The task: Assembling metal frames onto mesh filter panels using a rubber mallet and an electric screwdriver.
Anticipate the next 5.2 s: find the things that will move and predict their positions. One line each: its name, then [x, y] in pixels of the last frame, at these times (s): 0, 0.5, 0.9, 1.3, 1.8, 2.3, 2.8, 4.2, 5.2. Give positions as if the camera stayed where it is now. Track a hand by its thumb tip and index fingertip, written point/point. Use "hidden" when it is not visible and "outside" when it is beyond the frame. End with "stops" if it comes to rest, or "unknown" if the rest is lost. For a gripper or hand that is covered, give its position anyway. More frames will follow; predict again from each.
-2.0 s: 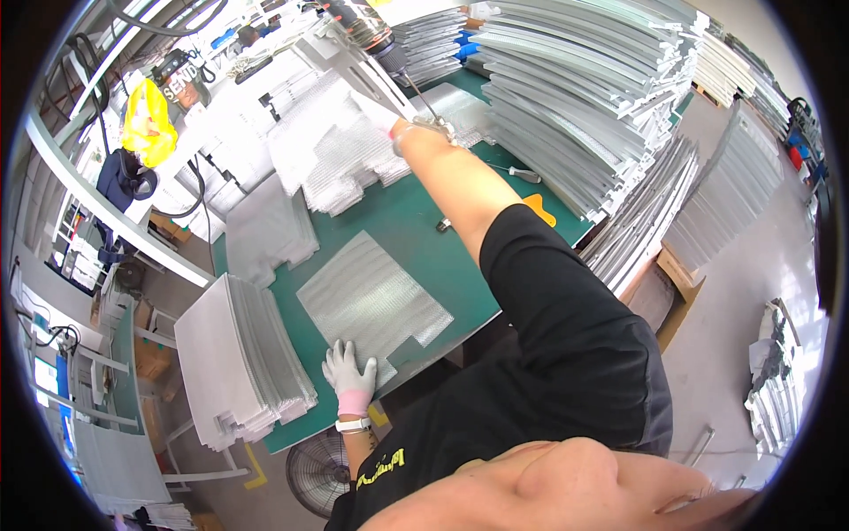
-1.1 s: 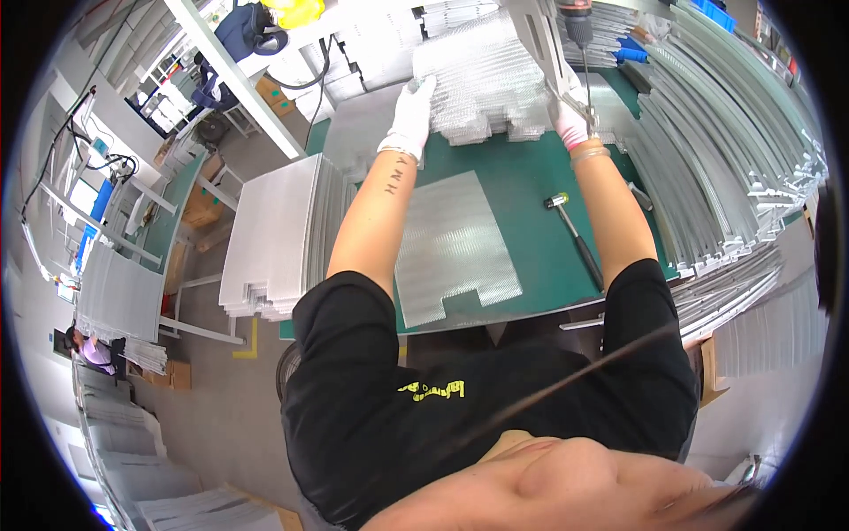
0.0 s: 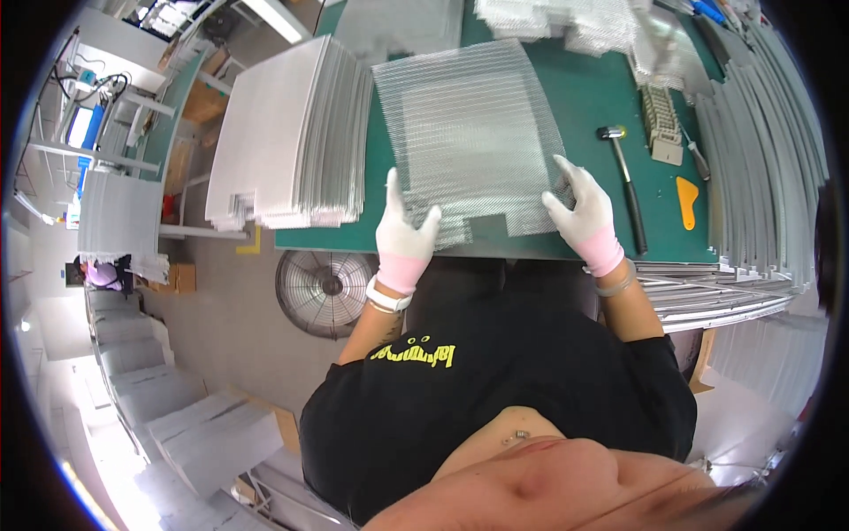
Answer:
notched metal mesh sheet: [467, 138] [472, 157] [472, 158] [471, 156] [471, 158] [471, 158] [471, 158] hidden hidden
notched metal mesh sheet: hidden hidden hidden hidden outside outside [453, 151] [470, 153] [476, 157]
left hand: [436, 202]/[388, 164] [440, 208]/[403, 171] [437, 208]/[403, 171] [433, 207]/[399, 172] [448, 211]/[433, 176] [447, 215]/[433, 183] [324, 179]/[366, 136] [424, 158]/[403, 140] [427, 158]/[407, 135]
right hand: [552, 192]/[558, 153] [534, 201]/[543, 171] [535, 204]/[542, 174] [534, 204]/[539, 176] [423, 38]/[424, 25] outside [546, 234]/[525, 226] [541, 230]/[524, 209] [514, 127]/[522, 97]

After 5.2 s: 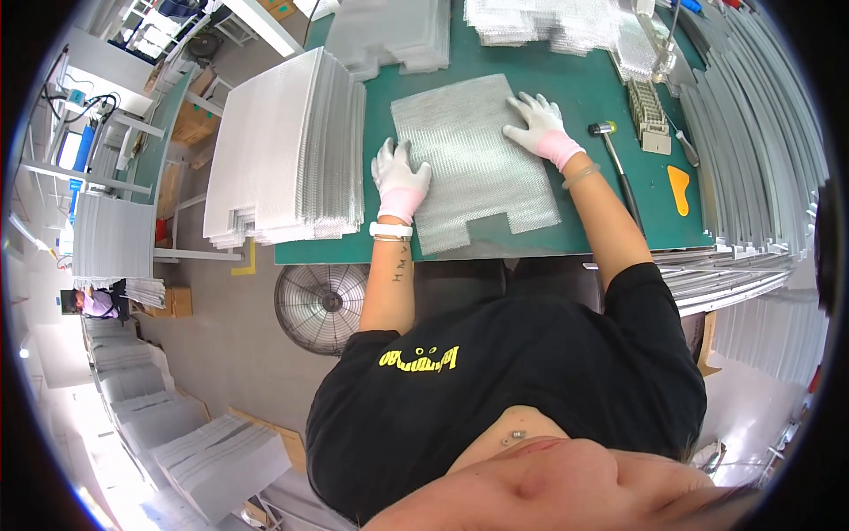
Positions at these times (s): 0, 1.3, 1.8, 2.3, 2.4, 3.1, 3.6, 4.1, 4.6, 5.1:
notched metal mesh sheet: hidden hidden [645, 39] outside [651, 0] [636, 19] [456, 116] [470, 150] [469, 154] [477, 190]
left hand: [423, 163]/[402, 141] [445, 223]/[425, 188] [445, 219]/[426, 186] [445, 222]/[426, 183] [444, 222]/[425, 182] [458, 203]/[429, 167] [418, 199]/[403, 168] [454, 205]/[416, 166] [453, 207]/[417, 170] [450, 212]/[436, 166]
right hand: [508, 128]/[513, 97] [615, 55]/[635, 61] [630, 34]/[648, 40] [670, 12]/[683, 26] [655, 12]/[670, 23] [614, 67]/[647, 44] [591, 191]/[622, 145] [547, 198]/[553, 163] [542, 200]/[544, 176] [640, 140]/[643, 115]

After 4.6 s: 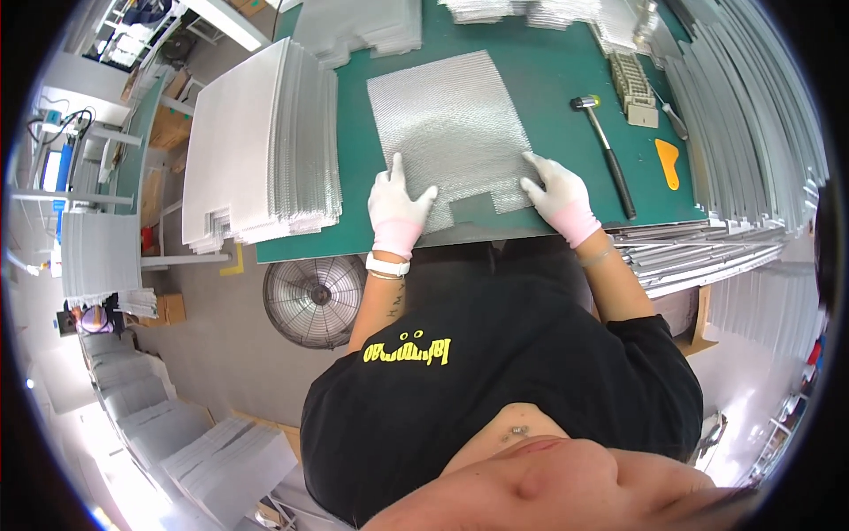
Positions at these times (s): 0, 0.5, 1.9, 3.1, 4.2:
notched metal mesh sheet: [448, 135] [459, 173] [459, 173] [459, 173] [475, 187]
gray-green plastic latch: hidden [640, 109] [483, 262] [477, 267] [524, 259]
left hand: [435, 191]/[396, 156] [431, 196]/[414, 151] [465, 258]/[472, 253] [456, 286]/[473, 274] [521, 234]/[525, 193]
right hand: [527, 180]/[528, 154] [626, 114]/[629, 89] [490, 261]/[490, 269] [507, 246]/[496, 257] [536, 236]/[524, 238]

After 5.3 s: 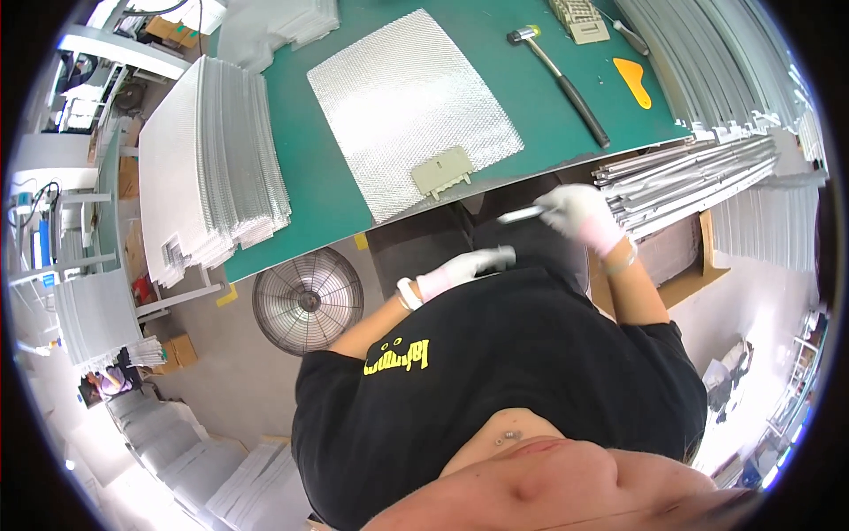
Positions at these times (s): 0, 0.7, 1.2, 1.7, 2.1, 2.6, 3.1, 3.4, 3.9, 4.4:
notched metal mesh sheet: [411, 113] [411, 113] [411, 113] [411, 92] [394, 89] [376, 96] [377, 92] [370, 87] [202, 60] outside
gray-green plastic latch: [442, 171] [442, 171] [442, 171] [413, 140] [404, 125] [393, 131] [403, 127] [407, 122] [351, 186] [343, 47]
bendable metal frame strip: [584, 203] [501, 296] [554, 246] [549, 266] [542, 258] [537, 228] [535, 227] [537, 229] [420, 355] [392, 229]
left hand: [502, 276]/[509, 246] [325, 249]/[351, 250] [452, 257]/[422, 222] [482, 126]/[491, 121] [474, 101]/[480, 92] [450, 112]/[460, 100] [323, 174]/[333, 152] [329, 185]/[310, 161] [219, 289]/[216, 250] [224, 132]/[223, 154]
right hand: [548, 213]/[543, 204] [783, 211]/[774, 193] [537, 73]/[523, 90] [529, 184]/[526, 145] [516, 181]/[515, 143] [447, 94]/[449, 95] [464, 98]/[465, 95] [489, 92]/[484, 90] [505, 72]/[481, 58] outside

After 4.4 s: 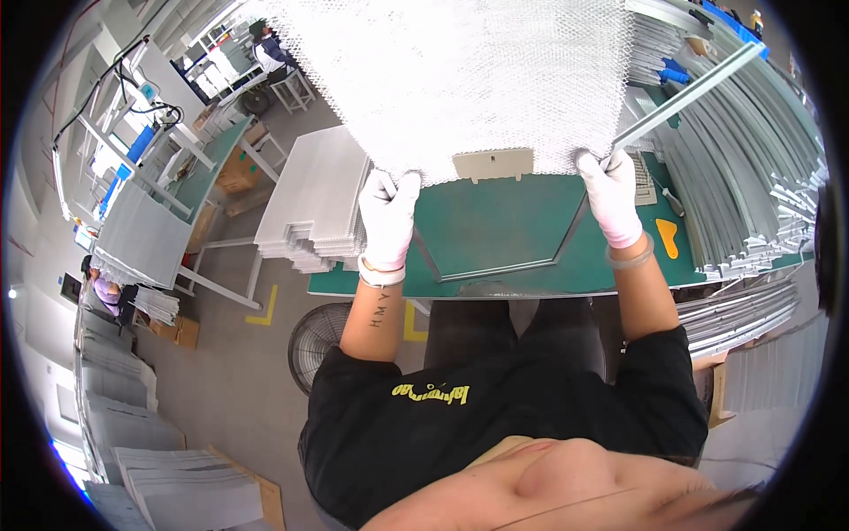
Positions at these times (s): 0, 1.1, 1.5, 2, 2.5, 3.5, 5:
notched metal mesh sheet: [471, 73] [483, 109] [465, 119] [484, 157] [488, 188] [518, 329] [500, 217]
gray-green plastic latch: [494, 165] [496, 198] [494, 206] [494, 239] [497, 257] [496, 259] [489, 205]
bendable metal frame strip: [497, 271] [495, 253] [494, 253] [494, 255] [494, 259] [499, 257] [491, 211]
left hand: [414, 175]/[406, 187] [408, 173]/[402, 168] [408, 195]/[393, 213] [424, 212]/[419, 194] [432, 220]/[425, 205] [455, 303]/[471, 285] [416, 274]/[419, 268]
right hand: [575, 152]/[576, 145] [575, 140]/[577, 125] [570, 151]/[570, 142] [569, 178]/[564, 157] [555, 190]/[552, 179] [613, 337]/[627, 332] [602, 204]/[599, 216]

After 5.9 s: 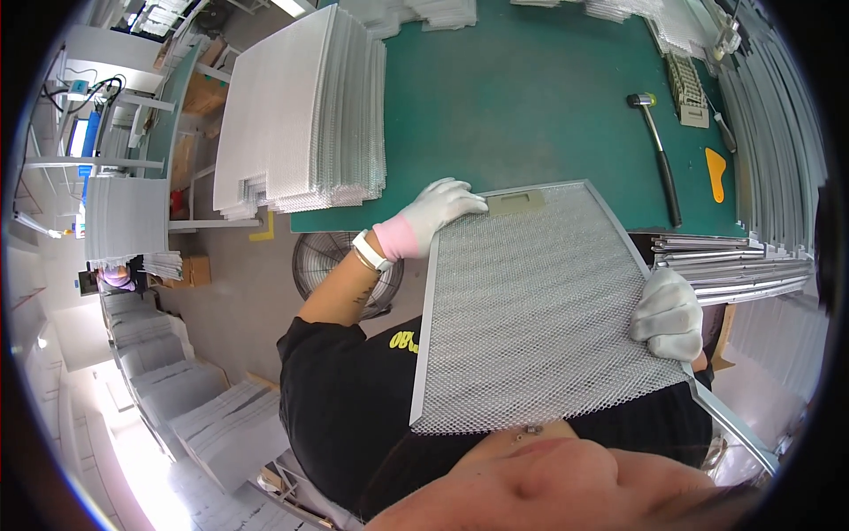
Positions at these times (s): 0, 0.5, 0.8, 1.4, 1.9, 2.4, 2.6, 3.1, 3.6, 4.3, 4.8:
notched metal mesh sheet: [533, 312] [541, 292] [521, 208] [519, 150] [508, 174] [475, 170] [483, 151] [463, 149] [465, 159] [524, 112] [525, 102]
gray-green plastic latch: [515, 203] [518, 199] [516, 209] [512, 233] [498, 250] [483, 247] [486, 238] [480, 233] [476, 242] [498, 214] hidden
bendable metal frame strip: [517, 190] [518, 192] [521, 208] [512, 235] [498, 252] [484, 249] [484, 242] [478, 239] [473, 248] [497, 219] [580, 155]
black-handled rubber mallet: [659, 153] [659, 153] [659, 153] [659, 153] [659, 153] [659, 153] [659, 153] [659, 153] [659, 153] [660, 153] [702, 172]
left hand: [467, 242]/[488, 211] [449, 270]/[460, 248] [392, 248]/[393, 223] [379, 138]/[375, 133] [393, 139]/[390, 129] [390, 115]/[284, 104] [393, 97]/[320, 86] [358, 102]/[320, 85] [356, 96]/[313, 80] [367, 56]/[314, 7] [669, 130]/[688, 122]
right hand: [638, 337]/[654, 337] [662, 312]/[670, 303] [688, 183]/[719, 130] [693, 102]/[658, 16] [656, 134]/[609, 95] [559, 108]/[464, 71] [558, 87]/[461, 55] [542, 80]/[467, 49] [436, 110]/[372, 70] [678, 157]/[687, 134] [689, 206]/[700, 174]

